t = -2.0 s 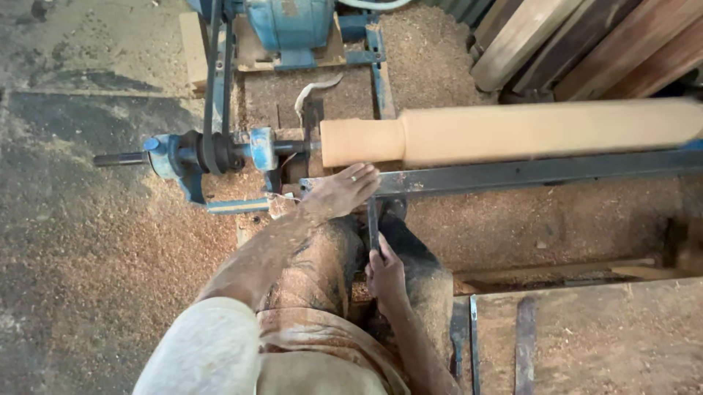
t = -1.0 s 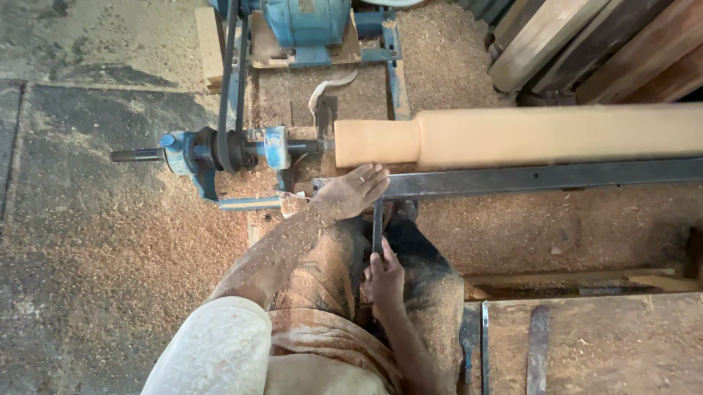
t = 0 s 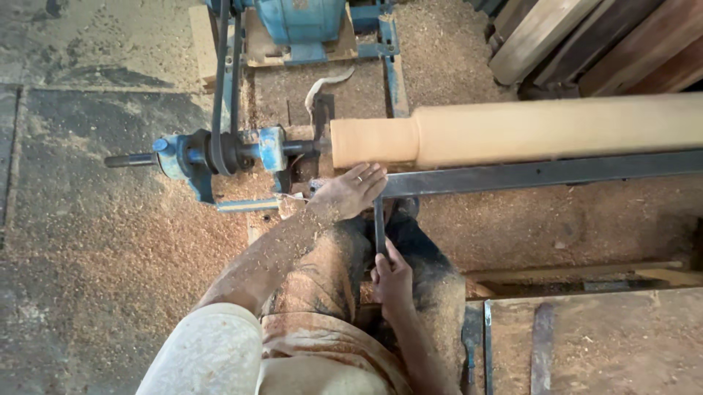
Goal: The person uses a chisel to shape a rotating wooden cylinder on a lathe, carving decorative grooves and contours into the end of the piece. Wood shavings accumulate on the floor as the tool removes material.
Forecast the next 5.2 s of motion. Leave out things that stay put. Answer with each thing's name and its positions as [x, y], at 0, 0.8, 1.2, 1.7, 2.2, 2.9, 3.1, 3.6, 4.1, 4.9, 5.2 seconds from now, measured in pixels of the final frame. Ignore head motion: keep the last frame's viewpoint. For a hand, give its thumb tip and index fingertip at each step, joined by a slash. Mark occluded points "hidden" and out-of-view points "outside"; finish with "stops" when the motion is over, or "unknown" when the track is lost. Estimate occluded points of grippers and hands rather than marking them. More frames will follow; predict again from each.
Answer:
long dark steel chisel: [380, 230] [386, 227] [390, 224] [368, 230] [360, 231] [365, 227] [361, 236] [355, 231] [362, 228] [353, 231] [360, 228]
left hand: [367, 199]/[383, 177] [365, 199]/[372, 175] [361, 200]/[367, 176] [352, 200]/[365, 179] [354, 199]/[367, 179] [351, 202]/[353, 179] [344, 205]/[355, 186] [341, 200]/[352, 178] [345, 196]/[347, 176] stops
right hand: [377, 256]/[379, 237] [391, 255]/[391, 234] [400, 247]/[396, 227] [369, 255]/[370, 236] [356, 258]/[364, 238] [369, 260]/[371, 236] [365, 270]/[367, 244] [355, 256]/[360, 236] [369, 253]/[371, 231] [351, 259]/[357, 239] [364, 255]/[367, 234]

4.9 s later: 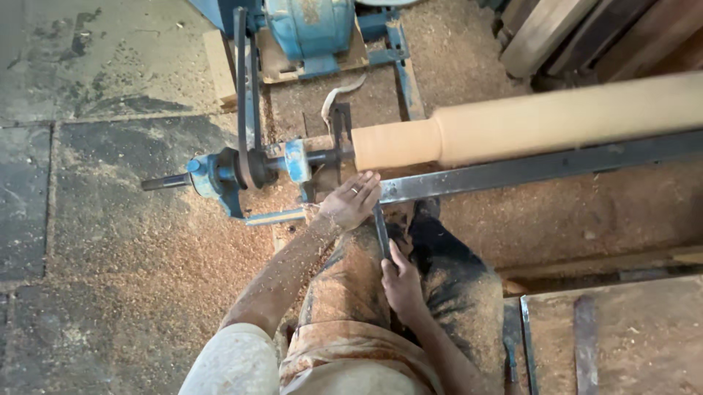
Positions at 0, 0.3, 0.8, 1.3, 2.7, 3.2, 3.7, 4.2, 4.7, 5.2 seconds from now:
long dark steel chisel: [382, 235] [389, 232] [395, 233] [384, 236] [407, 232] [398, 232] [412, 227] [418, 252] [403, 274] [408, 259]
left hand: [373, 203]/[379, 183] [375, 205]/[377, 181] [376, 203]/[380, 179] [381, 200]/[399, 182] [389, 205]/[400, 181] [395, 200]/[412, 179] [386, 202]/[394, 179] [407, 259]/[409, 227] [408, 293]/[410, 286] [420, 285]/[418, 273]
right hand: [383, 263]/[386, 243] [395, 258]/[396, 237] [403, 257]/[401, 237] [380, 262]/[384, 244] [411, 258]/[409, 240] [390, 258]/[394, 239] [422, 251]/[418, 228] [422, 267]/[428, 249] [436, 309]/[434, 286] [438, 293]/[440, 275]

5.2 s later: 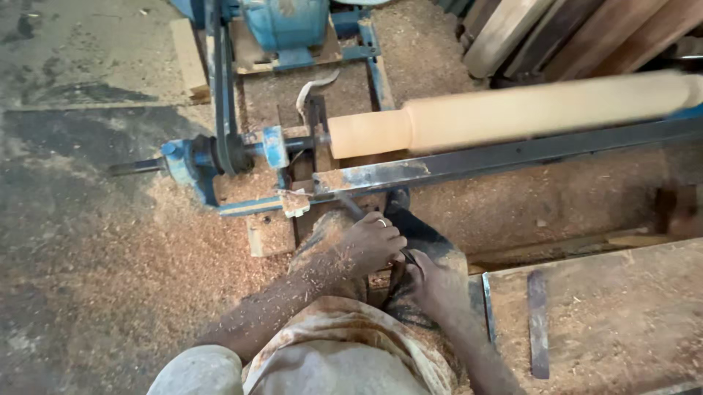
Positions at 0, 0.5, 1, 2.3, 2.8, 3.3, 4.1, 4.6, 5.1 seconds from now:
long dark steel chisel: [383, 237] [366, 224] [356, 213] stops
left hand: [395, 260]/[392, 249] [349, 210]/[369, 191] [340, 191]/[352, 169] [342, 184]/[360, 167] [341, 189]/[354, 167] [341, 193]/[352, 167] [344, 182]/[349, 164] [345, 189]/[355, 168] [349, 182]/[354, 164]
right hand: [411, 267]/[412, 251] [367, 248]/[365, 233] [360, 239]/[362, 223] [355, 243]/[360, 225] [358, 240]/[360, 222] [358, 231]/[361, 218] [363, 235]/[361, 218] [351, 242]/[357, 225] [357, 239]/[360, 220]

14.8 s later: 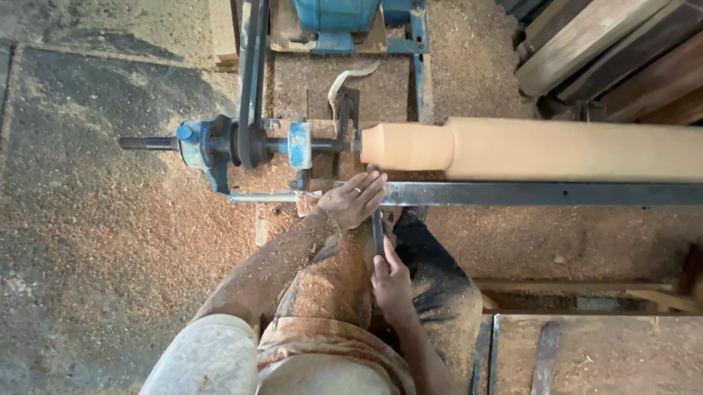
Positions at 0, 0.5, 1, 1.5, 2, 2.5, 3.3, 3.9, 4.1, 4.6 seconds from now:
long dark steel chisel: [378, 235] [401, 242] [346, 277] [385, 252] [389, 242] [388, 242] [391, 244] [389, 246] [393, 246] [397, 249]
left hand: [369, 209]/[381, 188] [363, 223]/[372, 194] [359, 292]/[353, 281] [369, 238]/[390, 213] [379, 211]/[390, 196] [379, 208]/[390, 194] [378, 210]/[395, 192] stops
right hand: [376, 258]/[379, 239] [405, 267]/[409, 244] [384, 306]/[375, 285] [382, 285]/[375, 288] [389, 276]/[391, 254] [387, 274]/[391, 253] [388, 271]/[394, 247] [386, 272]/[392, 247] [390, 272]/[397, 247] [398, 274]/[399, 249]

